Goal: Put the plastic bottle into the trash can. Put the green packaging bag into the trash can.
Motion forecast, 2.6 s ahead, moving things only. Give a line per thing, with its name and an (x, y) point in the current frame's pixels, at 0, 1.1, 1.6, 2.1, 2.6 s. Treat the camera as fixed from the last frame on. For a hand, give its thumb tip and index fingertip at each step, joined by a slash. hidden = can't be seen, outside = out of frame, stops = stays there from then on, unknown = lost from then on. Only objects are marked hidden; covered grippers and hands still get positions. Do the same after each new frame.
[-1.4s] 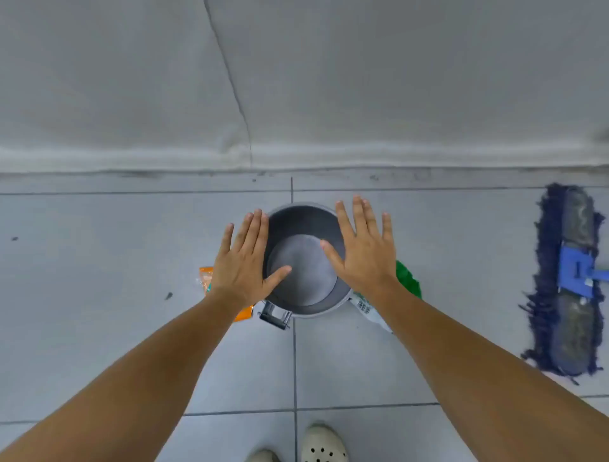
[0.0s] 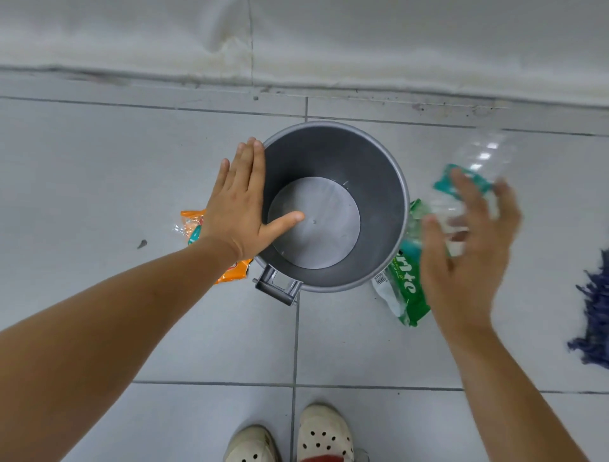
clear plastic bottle with teal label: (462, 186) (286, 251) stops
green Sprite packaging bag: (407, 276) (425, 264) (493, 193) (312, 185) (314, 230)
left hand: (301, 209)/(259, 145) (300, 209)/(253, 145) (301, 210)/(254, 147) (191, 180)/(156, 133) (227, 222)/(197, 166)
right hand: (433, 213)/(456, 172) (375, 282)/(386, 251) (444, 245)/(477, 199) (287, 241)/(282, 181) (316, 205)/(347, 154)

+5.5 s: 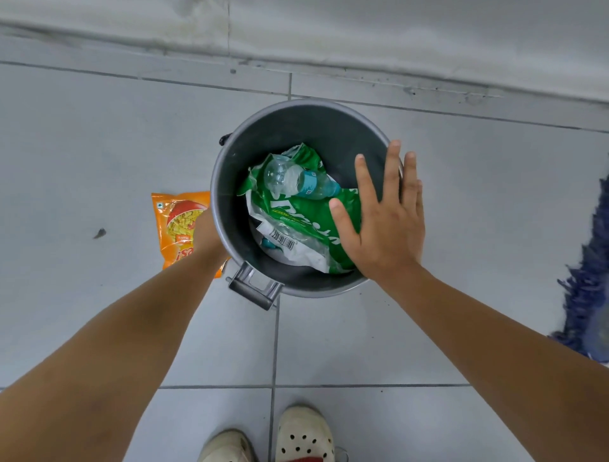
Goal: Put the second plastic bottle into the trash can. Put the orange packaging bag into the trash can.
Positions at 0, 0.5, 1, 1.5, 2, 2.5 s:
clear plastic bottle with teal label: hidden (209, 134) (319, 198) (319, 198) (319, 198) hidden
orange noodle packaging bag: (187, 229) (187, 229) (187, 229) (195, 238) (119, 157) (318, 208)
right hand: (340, 197)/(366, 156) (338, 198)/(365, 159) (347, 201)/(366, 157) (347, 203)/(365, 157) (349, 204)/(371, 155) (357, 201)/(378, 151)

